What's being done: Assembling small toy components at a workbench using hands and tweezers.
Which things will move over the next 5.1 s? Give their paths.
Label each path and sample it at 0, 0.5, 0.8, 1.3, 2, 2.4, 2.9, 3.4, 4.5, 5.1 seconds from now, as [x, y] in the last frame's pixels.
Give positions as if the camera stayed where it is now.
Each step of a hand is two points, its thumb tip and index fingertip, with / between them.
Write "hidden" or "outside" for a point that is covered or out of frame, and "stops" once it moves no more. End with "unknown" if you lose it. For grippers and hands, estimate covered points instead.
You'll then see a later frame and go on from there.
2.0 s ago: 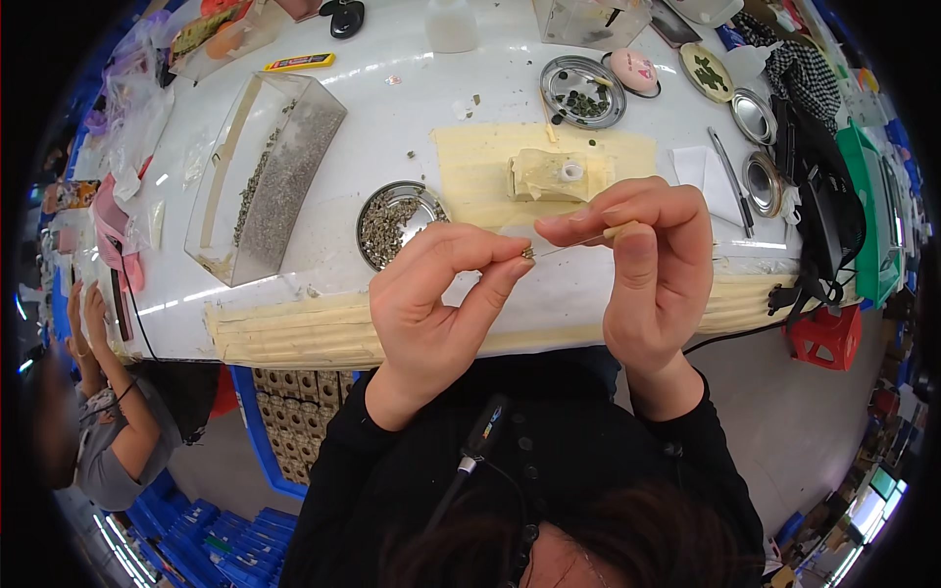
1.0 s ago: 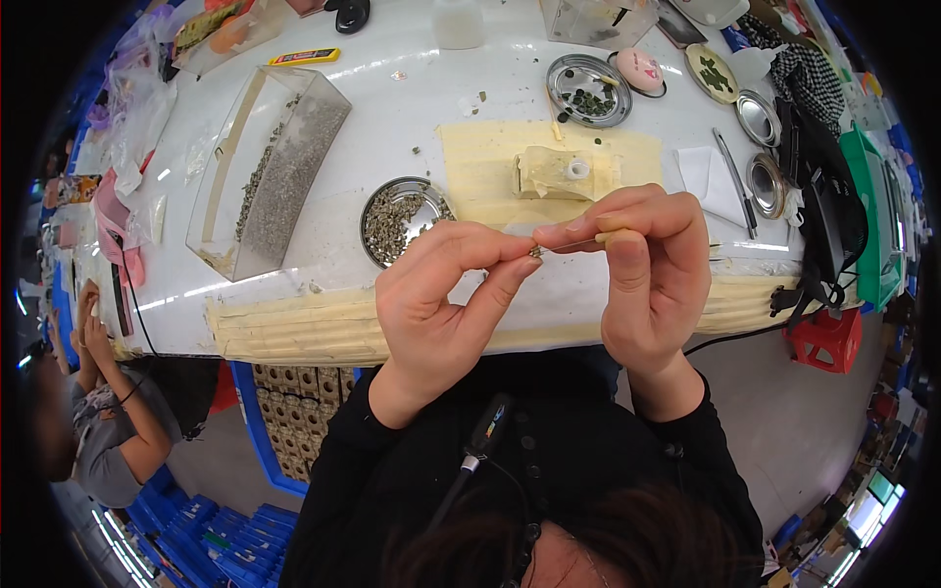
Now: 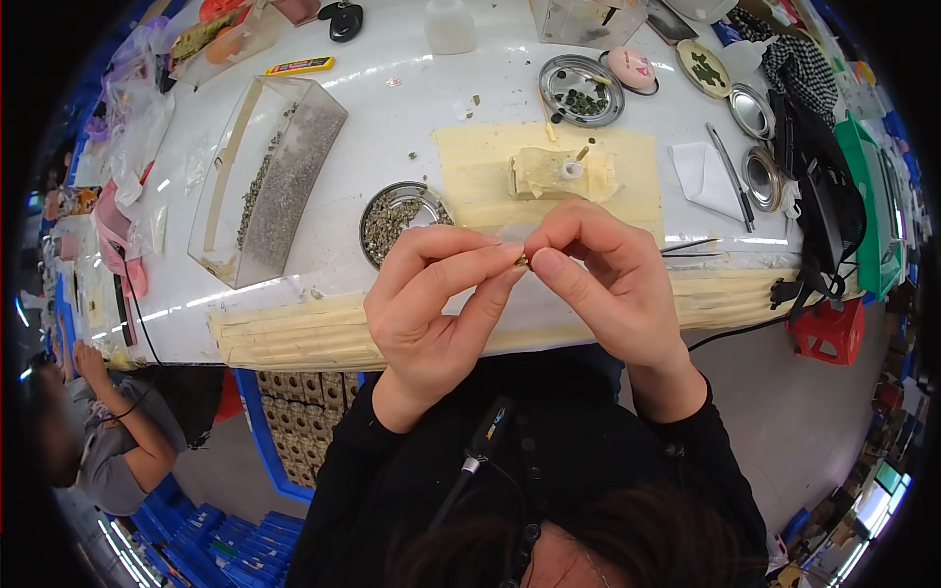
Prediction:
small metal toy component: [523, 260] [528, 272] [525, 276] [520, 261] [525, 271] [520, 266] [524, 264] [527, 284] [527, 283] [517, 284]
left hand: [512, 268]/[505, 247] [516, 276]/[513, 258] [509, 277]/[507, 261] [501, 271]/[501, 252] [504, 279]/[509, 263] [500, 274]/[506, 259] [505, 273]/[508, 260] [509, 290]/[514, 275] [505, 288]/[515, 269] [488, 293]/[502, 277]
right hand: [542, 262]/[533, 257] [542, 270]/[540, 265] [535, 276]/[545, 267] [535, 264]/[540, 258] [536, 271]/[540, 268] [536, 275]/[542, 267] [535, 269]/[540, 264] [539, 279]/[526, 284] [541, 290]/[541, 282] [533, 286]/[537, 278]

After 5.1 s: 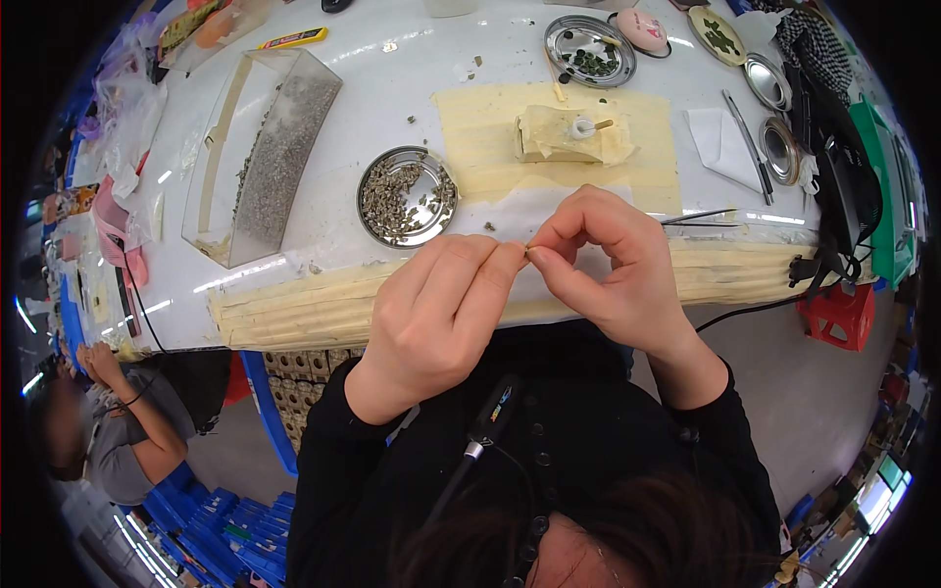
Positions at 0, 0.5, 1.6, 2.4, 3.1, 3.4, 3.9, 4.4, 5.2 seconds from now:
small metal toy component: [526, 251] [531, 255] [538, 264] [535, 271] [535, 272] [533, 263] [527, 251] [536, 261] [537, 264]
left hand: [495, 262]/[510, 243] [507, 263]/[518, 241] [509, 275]/[524, 251] [512, 271]/[525, 257] [512, 273]/[527, 255] [504, 261]/[519, 247] [505, 256]/[516, 241] [513, 269]/[524, 245] [510, 269]/[522, 253]
right hand: [543, 254]/[548, 245] [551, 256]/[543, 250] [551, 259]/[535, 262] [549, 260]/[533, 264] [552, 261]/[538, 265] [553, 261]/[543, 251] [540, 259]/[547, 242] [553, 255]/[542, 254] [553, 266]/[541, 257]

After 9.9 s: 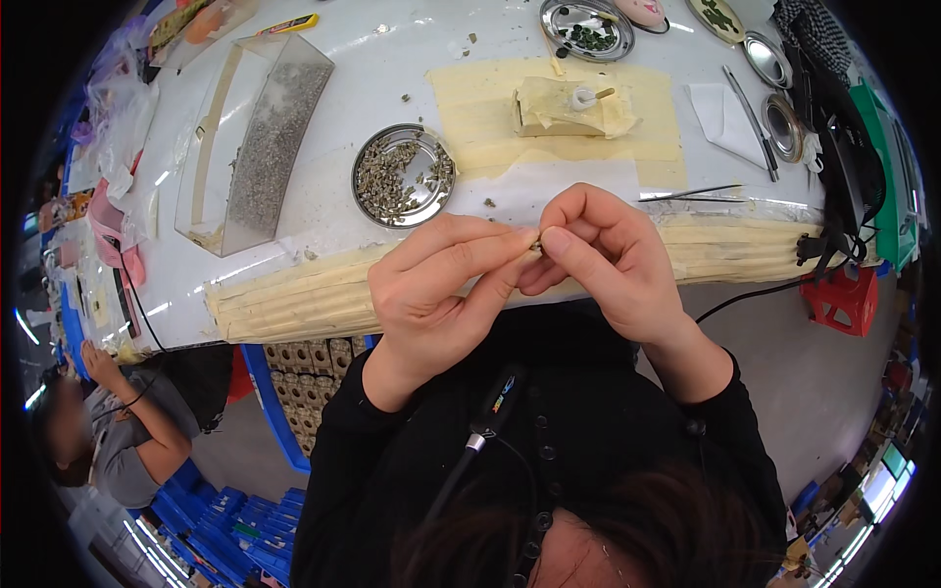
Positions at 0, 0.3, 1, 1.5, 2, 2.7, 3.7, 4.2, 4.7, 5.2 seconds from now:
small metal toy component: [537, 245] [539, 244] [537, 244] [538, 244] [540, 249] [543, 252] [544, 237] [491, 222] stops
tiny gray metal piece: hidden hidden hidden hidden hidden hidden hidden [553, 249] [571, 183] [571, 183]
left hand: [515, 251]/[526, 228] [521, 253]/[527, 230] [517, 253]/[518, 231] [520, 254]/[521, 227] [522, 257]/[524, 234] [522, 259]/[530, 236] [523, 254]/[527, 230] [532, 261]/[541, 242] [514, 216]/[521, 199] [481, 229]/[479, 218]
right hand: [553, 237]/[544, 239] [554, 233]/[539, 238] [557, 246]/[548, 244] [559, 235]/[544, 240] [556, 238]/[537, 240] [559, 247]/[540, 250] [560, 236]/[540, 235] [567, 257]/[572, 245] [615, 213]/[621, 200] [596, 232]/[601, 218]

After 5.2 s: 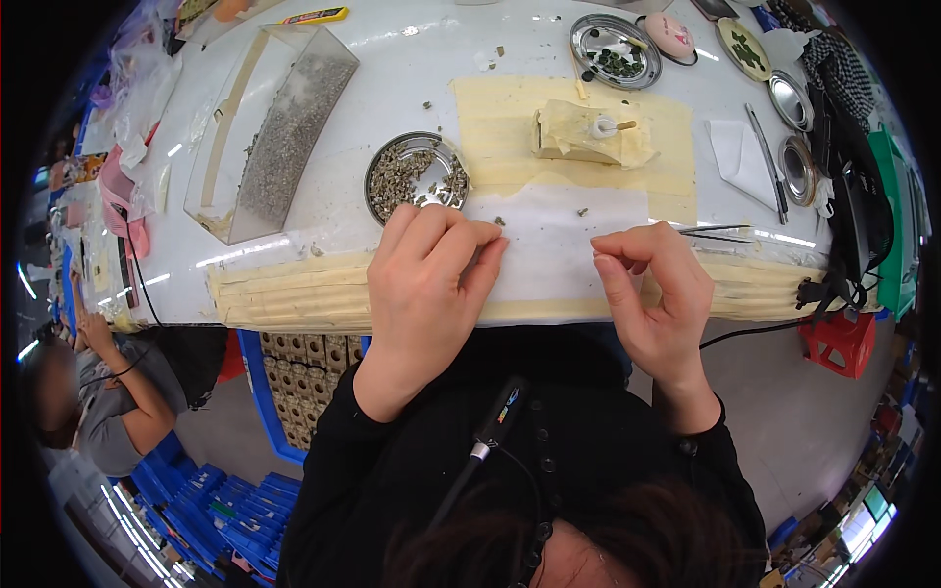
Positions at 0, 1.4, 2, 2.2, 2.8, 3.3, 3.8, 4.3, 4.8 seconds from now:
small metal toy component: [503, 238] [532, 265] [541, 257] [540, 255] [536, 273] [532, 270] [539, 275] [539, 270] [541, 267]
left hand: [489, 244]/[488, 234] [520, 275]/[525, 260] [525, 273]/[523, 249] [522, 273]/[520, 248] [526, 282]/[524, 254] [516, 282]/[512, 258] [523, 281]/[522, 262] stops
right hand: [601, 260]/[608, 248] [549, 268]/[551, 253] [545, 267]/[545, 251] [544, 265]/[543, 248] [546, 274]/[541, 268] [546, 272]/[540, 264] [548, 266]/[539, 268] [553, 264]/[544, 265] [553, 260]/[541, 265]

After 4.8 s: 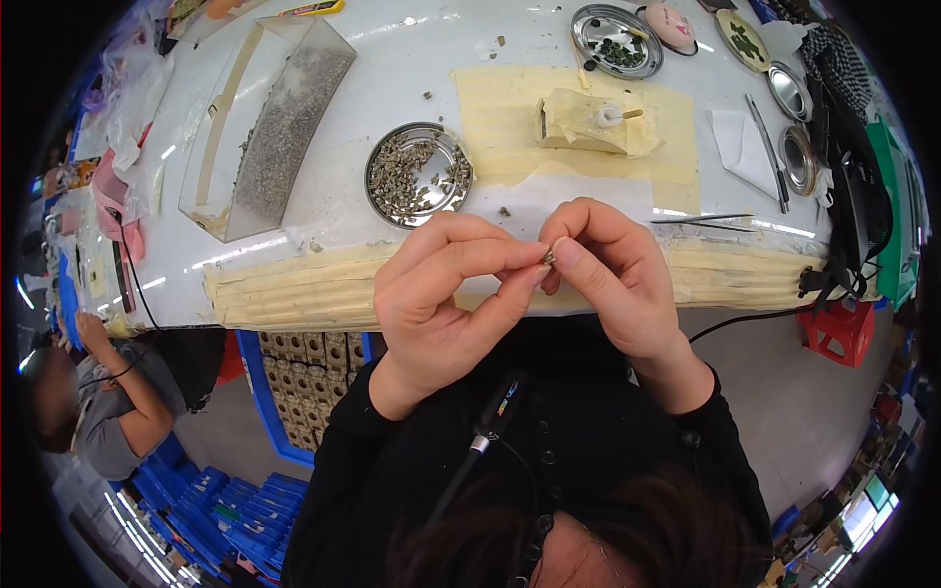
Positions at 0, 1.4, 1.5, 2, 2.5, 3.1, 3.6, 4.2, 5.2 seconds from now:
needle glue applicator with tan handle: [628, 115] [628, 115] [628, 115] [630, 112] [619, 240] [605, 242] [601, 240] [641, 109] [626, 115]
small metal toy component: [548, 257] [543, 249] [540, 244] [537, 232] [546, 245] [549, 245] [544, 241] [538, 237] [541, 230]
left hand: [525, 270]/[528, 246] [525, 256]/[524, 236] [524, 253]/[523, 233] [514, 243]/[516, 224] [522, 254]/[524, 235] [528, 252]/[529, 235] unknown
right hand: [560, 250]/[548, 256] [591, 223]/[582, 222] [614, 205]/[610, 201] [645, 124]/[659, 110] [656, 239]/[646, 208] [632, 239]/[632, 215] [620, 237]/[626, 217] [662, 107]/[673, 107] [554, 236]/[560, 231]

